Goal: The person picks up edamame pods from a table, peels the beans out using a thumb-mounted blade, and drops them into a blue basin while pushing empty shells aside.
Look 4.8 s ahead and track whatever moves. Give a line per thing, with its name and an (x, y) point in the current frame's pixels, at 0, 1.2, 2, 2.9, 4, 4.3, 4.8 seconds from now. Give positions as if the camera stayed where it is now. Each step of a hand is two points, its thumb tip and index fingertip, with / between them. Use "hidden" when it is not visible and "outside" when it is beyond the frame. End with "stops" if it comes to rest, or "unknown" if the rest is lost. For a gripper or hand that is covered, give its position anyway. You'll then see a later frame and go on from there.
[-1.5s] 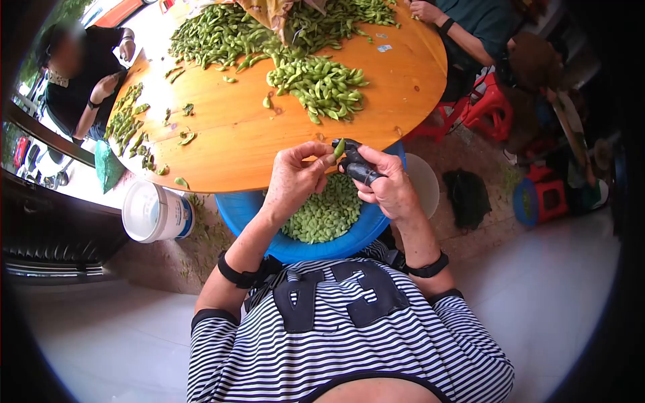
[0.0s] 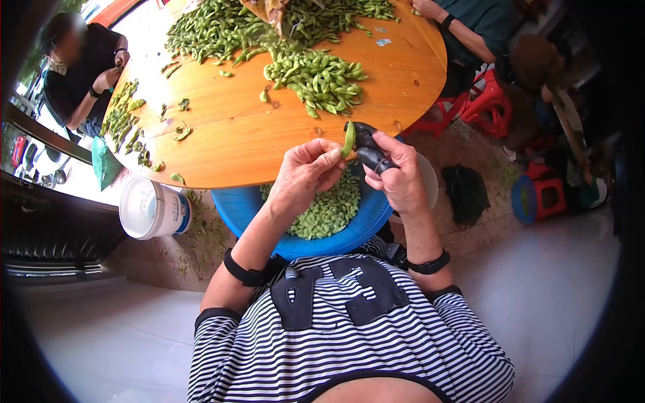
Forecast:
green edamame pod: (349, 139) (334, 140) (342, 148) (346, 167) hidden hidden hidden
green edamame pod: (264, 96) (264, 96) (264, 96) (264, 96) (304, 115) (319, 123) (336, 146)
left hand: (336, 148)/(343, 156) (334, 154)/(330, 154) (347, 175)/(346, 177) (341, 168)/(341, 186) (273, 95)/(265, 95) (316, 131)/(313, 129) (332, 154)/(326, 153)
right hand: (369, 165)/(358, 149) (361, 182)/(341, 161) (348, 158)/(339, 140) (364, 170)/(341, 155) (428, 155)/(424, 129) (364, 168)/(344, 152) (365, 174)/(341, 155)

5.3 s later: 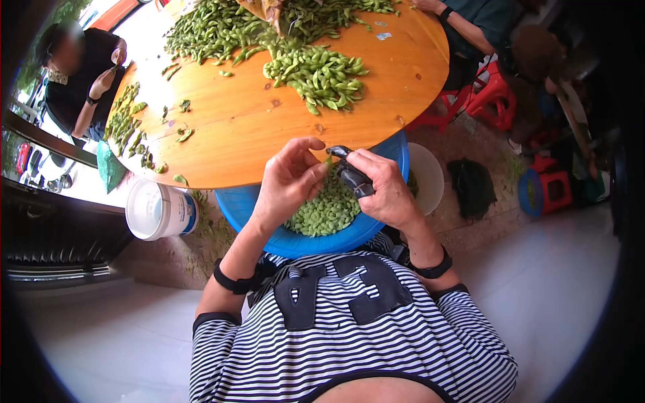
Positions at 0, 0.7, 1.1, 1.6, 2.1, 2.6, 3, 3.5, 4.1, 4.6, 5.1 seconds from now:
green edamame pod: (226, 74) (226, 74) (226, 74) (287, 110) (322, 159) (321, 160) (324, 151) (320, 156) (368, 143) hidden hidden
left hand: (326, 168)/(321, 155) (331, 172)/(331, 164) (220, 81)/(224, 70) (282, 123)/(289, 111) (322, 169)/(322, 164) (326, 165)/(325, 171) (319, 151)/(332, 156) (317, 166)/(332, 159) (340, 196)/(352, 189) (233, 56)/(233, 57) (244, 59)/(243, 55)
right hand: (361, 186)/(342, 154) (351, 187)/(335, 158) (455, 156)/(455, 138) (373, 165)/(359, 139) (353, 185)/(334, 160) (355, 182)/(332, 162) (351, 181)/(340, 155) (346, 198)/(338, 161) (391, 175)/(382, 144) (452, 164)/(452, 144) (408, 161)/(399, 136)

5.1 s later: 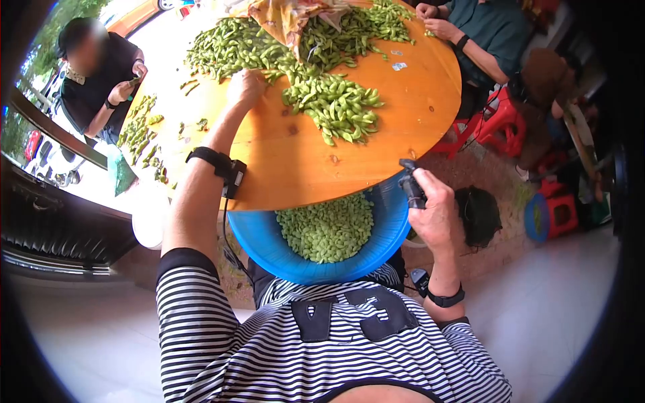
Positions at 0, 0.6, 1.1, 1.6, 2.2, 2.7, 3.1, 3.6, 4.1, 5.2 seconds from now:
green edamame pod: hidden (347, 176) (348, 190) (349, 204) (343, 199) (336, 189) (343, 198) hidden hidden (359, 201)
left hand: (263, 82)/(262, 78) (340, 189)/(345, 178) (341, 204)/(345, 194) (344, 213)/(348, 210) (351, 200)/(344, 208) (334, 187)/(347, 201) (342, 199)/(347, 203) (338, 192)/(340, 190) (334, 218)/(328, 216) (357, 210)/(353, 206)
right hand: (418, 197)/(411, 173) (370, 206)/(354, 182) (377, 219)/(358, 191) (380, 217)/(361, 201) (368, 217)/(349, 198) (362, 225)/(354, 201) (363, 206)/(360, 182) (374, 210)/(357, 184) (408, 209)/(398, 191) (383, 238)/(364, 212)

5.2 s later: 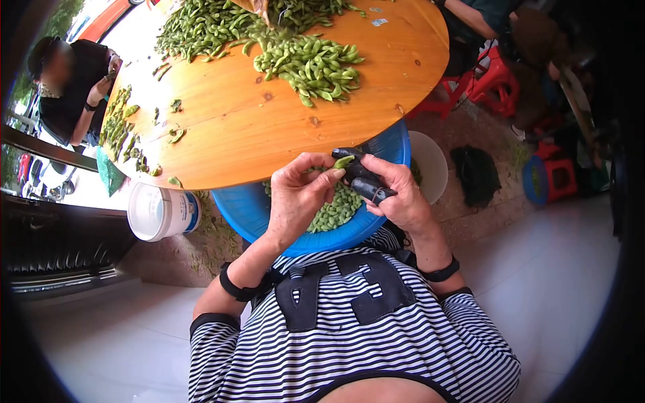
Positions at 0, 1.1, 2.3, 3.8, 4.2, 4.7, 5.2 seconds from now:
green edamame pod: (343, 162) (331, 170) (349, 166) hidden hidden hidden hidden
green edamame pod: hidden hidden hidden (330, 132) (330, 134) (324, 164) (324, 158)
left hand: (341, 172)/(337, 169) (336, 180)/(325, 173) (337, 189)/(352, 183) (323, 143)/(322, 143) (318, 146)/(316, 142) (318, 164)/(320, 151) (317, 177)/(320, 158)
right hand: (374, 201)/(350, 174) (354, 189)/(342, 172) (382, 191)/(367, 171) (361, 161)/(339, 160) (364, 168)/(336, 160) (359, 189)/(333, 175) (351, 197)/(331, 175)

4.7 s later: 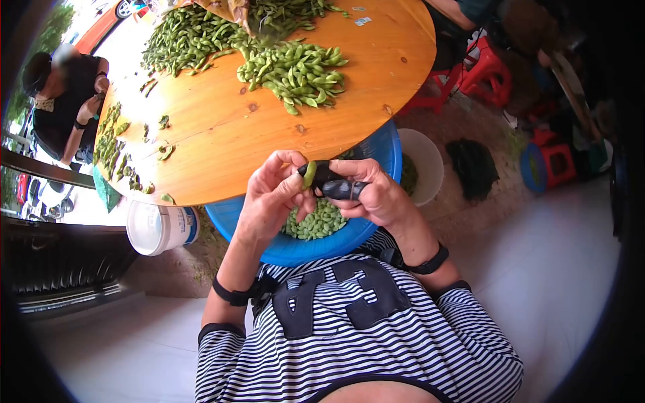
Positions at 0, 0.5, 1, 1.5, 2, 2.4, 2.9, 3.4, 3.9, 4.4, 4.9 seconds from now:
green edamame pod: (309, 174) (310, 167) (311, 161) (308, 161) (318, 165) (316, 169) (316, 166) (401, 136) hidden hidden hidden
green edamame pod: hidden hidden hidden hidden hidden hidden hidden hidden hidden (269, 77) (312, 140)
left hand: (303, 175)/(305, 161) (305, 187)/(307, 167) (312, 169)/(327, 150) (309, 164)/(328, 151) (311, 163)/(323, 172) (315, 178)/(311, 186) (305, 173)/(308, 195) (318, 243)/(326, 230) (211, 61)/(216, 55) (263, 92)/(268, 90) (302, 158)/(300, 159)
right hand: (347, 197)/(319, 184) (341, 204)/(319, 183) (329, 192)/(324, 168) (327, 201)/(323, 167) (357, 178)/(338, 172) (350, 189)/(334, 168) (362, 185)/(334, 174) (421, 170)/(412, 151) (453, 168)/(449, 151) (377, 163)/(353, 131) (348, 171)/(320, 161)

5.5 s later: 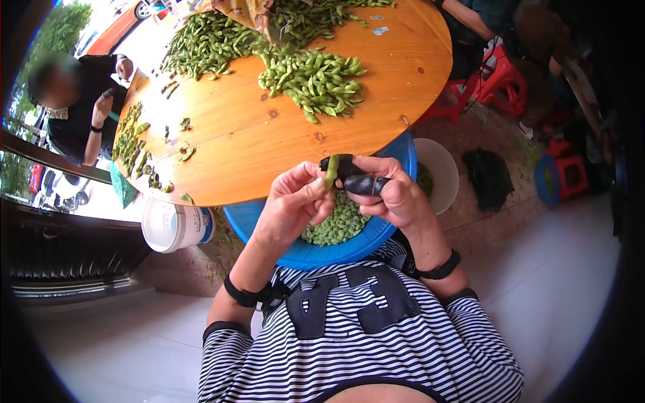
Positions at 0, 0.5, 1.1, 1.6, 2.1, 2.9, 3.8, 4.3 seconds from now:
green edamame pod: (332, 171) (328, 188) (339, 175) (336, 172) (342, 175) (335, 169) (332, 175) (367, 153)
left hand: (319, 180)/(324, 175) (328, 176)/(322, 173) (333, 174)/(334, 169) (329, 173)/(341, 163) (326, 181)/(330, 177) (337, 184)/(343, 183) (336, 178)/(340, 175) (342, 196)/(352, 182)
right hand: (375, 193)/(344, 181) (359, 201)/(337, 185) (370, 193)/(348, 177) (361, 191)/(346, 169) (374, 194)/(358, 171) (365, 192)/(350, 165) (375, 193)/(352, 172) (395, 165)/(379, 165)

